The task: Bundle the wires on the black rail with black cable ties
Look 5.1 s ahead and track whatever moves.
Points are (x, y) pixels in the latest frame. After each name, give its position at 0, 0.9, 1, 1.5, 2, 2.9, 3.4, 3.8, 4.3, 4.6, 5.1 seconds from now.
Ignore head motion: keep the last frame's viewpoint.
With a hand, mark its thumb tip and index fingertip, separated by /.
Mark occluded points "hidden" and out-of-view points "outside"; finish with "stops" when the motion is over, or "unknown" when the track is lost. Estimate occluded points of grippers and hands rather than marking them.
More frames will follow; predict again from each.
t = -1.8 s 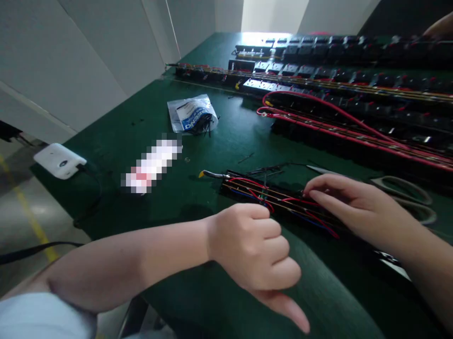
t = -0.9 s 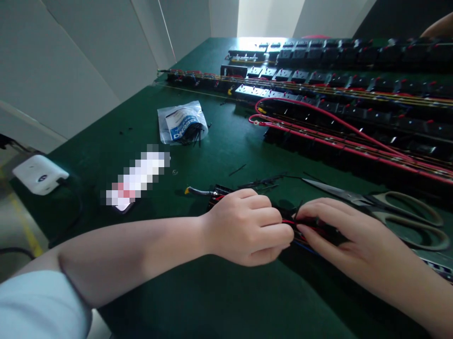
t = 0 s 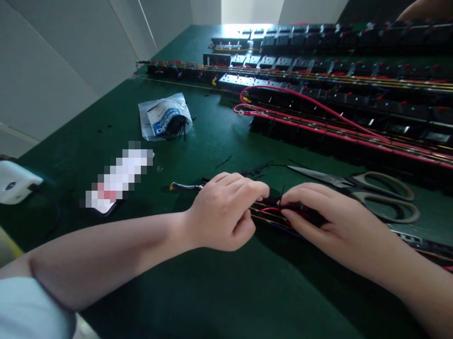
black rail with coloured wires: (322, 224) (334, 229) (336, 232) (339, 234) (343, 230) (345, 232) (347, 236) (351, 235) (348, 234) stops
black cable tie: (281, 196) (281, 204) (290, 203) stops
left hand: (249, 210)/(266, 198) (261, 223)/(276, 218) (260, 224)/(277, 216) (259, 224)/(283, 215) (260, 223)/(289, 213) (261, 232)/(279, 234) (257, 183)/(258, 189) (246, 166)/(243, 169) (246, 161)/(241, 165) (244, 160)/(247, 160) (244, 167)/(241, 171)
right hand: (284, 211)/(280, 210) (285, 206)/(278, 211) (286, 205)/(281, 210) (288, 202)/(287, 212) (291, 201)/(292, 216) (292, 202)/(291, 211) (291, 206)/(288, 215) stops

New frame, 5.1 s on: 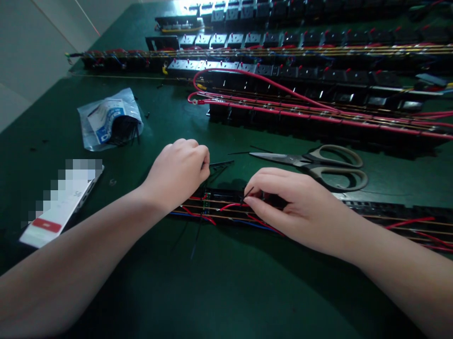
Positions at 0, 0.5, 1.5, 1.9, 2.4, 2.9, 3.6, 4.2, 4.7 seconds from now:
black rail with coloured wires: (297, 213) (298, 215) (318, 221) (320, 221) (319, 223) (319, 225) (320, 224) (304, 224) (300, 224)
black cable tie: (248, 192) (247, 192) (261, 189) (271, 183) (274, 185) (281, 187) (278, 193) (273, 190) (264, 197)
black cable tie: (218, 165) (221, 160) (233, 188) hidden hidden hidden hidden hidden hidden
left hand: (204, 162)/(204, 166) (207, 162)/(206, 166) (228, 184)/(230, 189) (238, 201)/(239, 199) (237, 205)/(240, 208) (235, 202)/(238, 203) (247, 222)/(253, 219) (245, 225)/(228, 221) (239, 227)/(234, 224)
right hand: (248, 199)/(246, 207) (248, 199)/(246, 207) (258, 183)/(264, 181) (266, 171)/(289, 176) (265, 169)/(291, 179) (270, 168)/(292, 181) (260, 181)/(287, 186) (263, 182)/(275, 186) (255, 184)/(272, 193)

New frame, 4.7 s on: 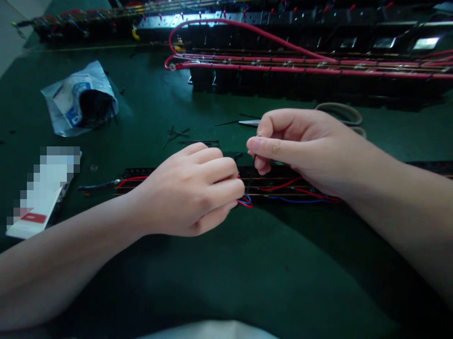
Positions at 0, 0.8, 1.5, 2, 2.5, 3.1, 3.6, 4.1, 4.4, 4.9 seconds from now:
black cable tie: (253, 158) (251, 160) (251, 169) (257, 160) (244, 169) (238, 183) (237, 188) (236, 188) (237, 189) (239, 190)
left hand: (231, 196)/(226, 195) (218, 184)/(226, 194) (224, 183)/(221, 193) (225, 192)/(227, 195) (228, 193)/(231, 193) (230, 209)/(232, 211) (227, 203)/(233, 205) (226, 200)/(232, 205) (229, 205)/(236, 204) (235, 200)/(232, 203)
right hand: (242, 144)/(263, 153) (237, 147)/(260, 154) (246, 174)/(271, 164) (244, 155)/(275, 152) (241, 170)/(259, 174) (236, 189)/(253, 186) (237, 188)/(243, 187) (239, 187)/(238, 188) (243, 187)/(239, 191) (243, 191)/(242, 191)

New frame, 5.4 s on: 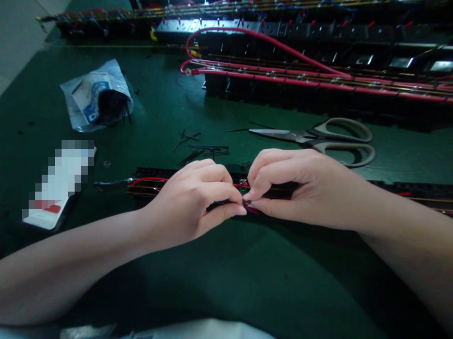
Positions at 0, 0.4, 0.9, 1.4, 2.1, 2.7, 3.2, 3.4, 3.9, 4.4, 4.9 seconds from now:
left hand: (240, 204)/(236, 206) (242, 204)/(238, 206) (240, 204)/(236, 206) (241, 201)/(237, 205) (240, 203)/(236, 205) (240, 201)/(235, 201) (238, 201)/(236, 201) (237, 200)/(235, 202) (231, 206)/(236, 210) (230, 209)/(244, 211) (232, 215)/(241, 218)
right hand: (250, 201)/(253, 207) (250, 199)/(253, 206) (250, 202)/(249, 205) (249, 199)/(250, 206) (248, 204)/(248, 210) (248, 200)/(244, 206) (252, 197)/(246, 208) (252, 198)/(244, 196) (246, 203)/(239, 204) (243, 208)/(240, 207) (247, 202)/(240, 208)

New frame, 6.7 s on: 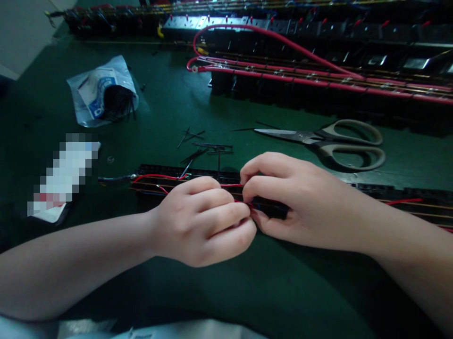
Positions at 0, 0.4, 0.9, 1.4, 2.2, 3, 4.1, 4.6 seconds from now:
left hand: (245, 222)/(249, 221) (247, 230)/(246, 227) (245, 231)/(249, 228) (245, 229)/(242, 227) (240, 224)/(240, 225) (243, 227)/(241, 230) (239, 225)/(238, 229) (237, 236)/(238, 236)
right hand: (255, 204)/(250, 208) (254, 203)/(250, 206) (253, 202)/(249, 203) (253, 202)/(249, 204) (260, 188)/(247, 191) stops

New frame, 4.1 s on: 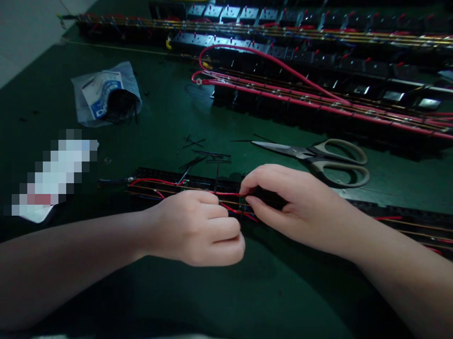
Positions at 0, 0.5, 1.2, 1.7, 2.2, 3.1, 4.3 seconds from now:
black cable tie: (241, 225) (241, 230) (239, 240) stops
left hand: (233, 233)/(232, 237) (231, 245)/(232, 245) (195, 168)/(183, 172) (186, 172)/(181, 175) (179, 175)/(175, 178) (189, 198)/(210, 190) (203, 178)/(210, 182)
right hand: (253, 198)/(243, 200) (252, 197)/(242, 200) (250, 197)/(240, 199) (251, 197)/(241, 199) (251, 197)/(240, 198) (251, 198)/(240, 198) (261, 185)/(244, 193)

